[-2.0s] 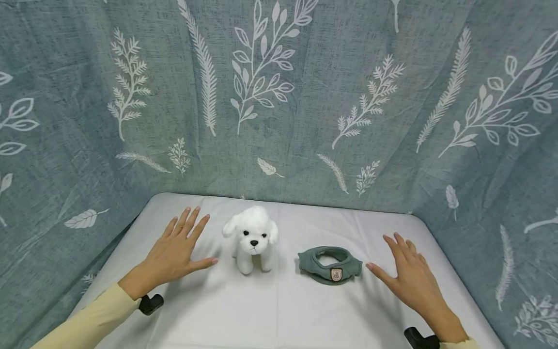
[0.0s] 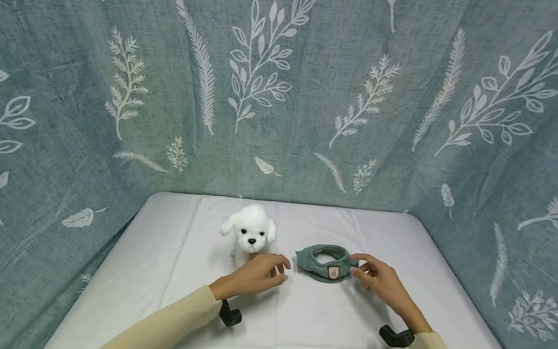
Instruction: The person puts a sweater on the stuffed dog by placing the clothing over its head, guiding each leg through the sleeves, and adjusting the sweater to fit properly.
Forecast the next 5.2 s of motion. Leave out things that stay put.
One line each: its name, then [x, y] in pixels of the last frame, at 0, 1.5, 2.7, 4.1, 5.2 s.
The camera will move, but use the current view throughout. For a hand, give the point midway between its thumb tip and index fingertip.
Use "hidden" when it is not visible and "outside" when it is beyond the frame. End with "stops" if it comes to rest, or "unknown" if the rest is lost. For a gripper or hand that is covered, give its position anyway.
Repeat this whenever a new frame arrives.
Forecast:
small green sweater with badge: [327, 264] [328, 265] [330, 266] [337, 252] [323, 232]
left hand: [294, 269] [324, 258] [325, 258] [332, 243] [315, 223]
right hand: [353, 260] [344, 261] [347, 262] [357, 246] [343, 230]

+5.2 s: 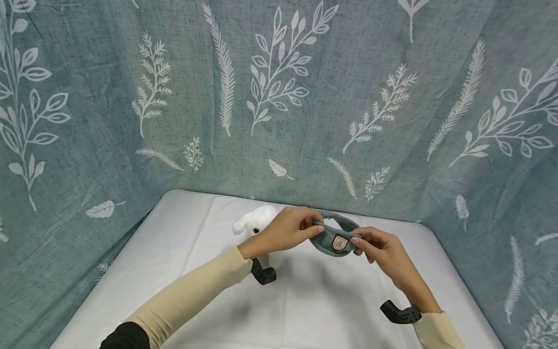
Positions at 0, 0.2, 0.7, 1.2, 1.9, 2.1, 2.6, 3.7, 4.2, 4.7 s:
white stuffed dog: [259, 223] [259, 223] [259, 223] [259, 223] [259, 223] [259, 223] [259, 223] [259, 223] [259, 223] [273, 238]
small green sweater with badge: [335, 236] [331, 233] [316, 224] [302, 217] [281, 214] [275, 213] [266, 216] [265, 221] [264, 225] [265, 229]
left hand: [328, 226] [324, 222] [310, 213] [295, 208] [274, 206] [269, 205] [260, 207] [255, 215] [264, 217] [266, 218]
right hand: [356, 235] [351, 232] [339, 222] [324, 216] [303, 212] [298, 212] [289, 214] [286, 214] [283, 216] [282, 215]

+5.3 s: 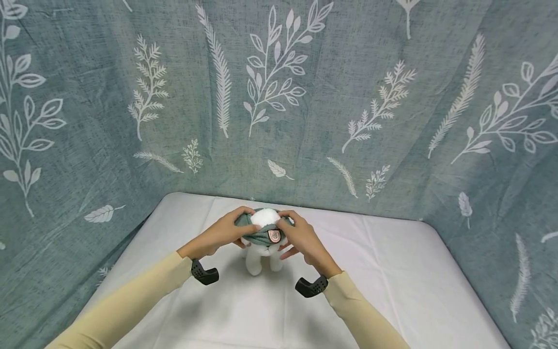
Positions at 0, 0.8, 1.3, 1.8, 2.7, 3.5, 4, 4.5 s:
small green sweater with badge: [263, 234] [264, 240] [264, 239] [266, 244] stops
left hand: [266, 219] [258, 228] [265, 222] [266, 227] [267, 228] [268, 231] stops
right hand: [282, 216] [287, 221] [288, 221] [289, 223] [284, 225] [287, 233] [288, 225] [286, 228]

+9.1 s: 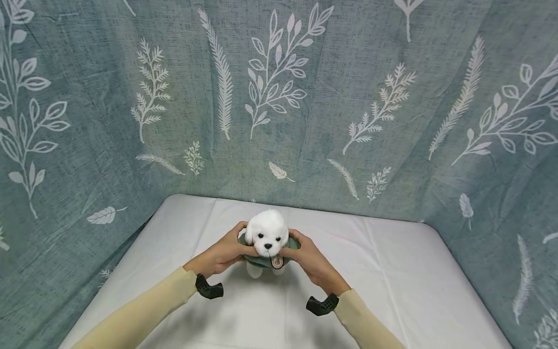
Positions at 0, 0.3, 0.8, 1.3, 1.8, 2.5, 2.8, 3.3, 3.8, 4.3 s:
white stuffed dog: [267, 242] [266, 243] [266, 243] [266, 243] [269, 241] [273, 249] [274, 256] [273, 257] [273, 260] [272, 262]
small green sweater with badge: [267, 260] [267, 260] [267, 261] [266, 261] [268, 254] [273, 246] stops
left hand: [266, 237] [265, 237] [266, 240] [267, 238] [266, 233] [275, 237] stops

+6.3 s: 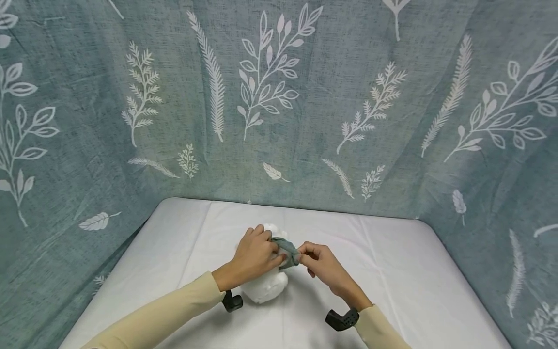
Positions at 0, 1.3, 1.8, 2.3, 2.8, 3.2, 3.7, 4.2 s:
right hand: [302, 255] [302, 249] [299, 252] [303, 258] [301, 257] [302, 261] [307, 263] [306, 265]

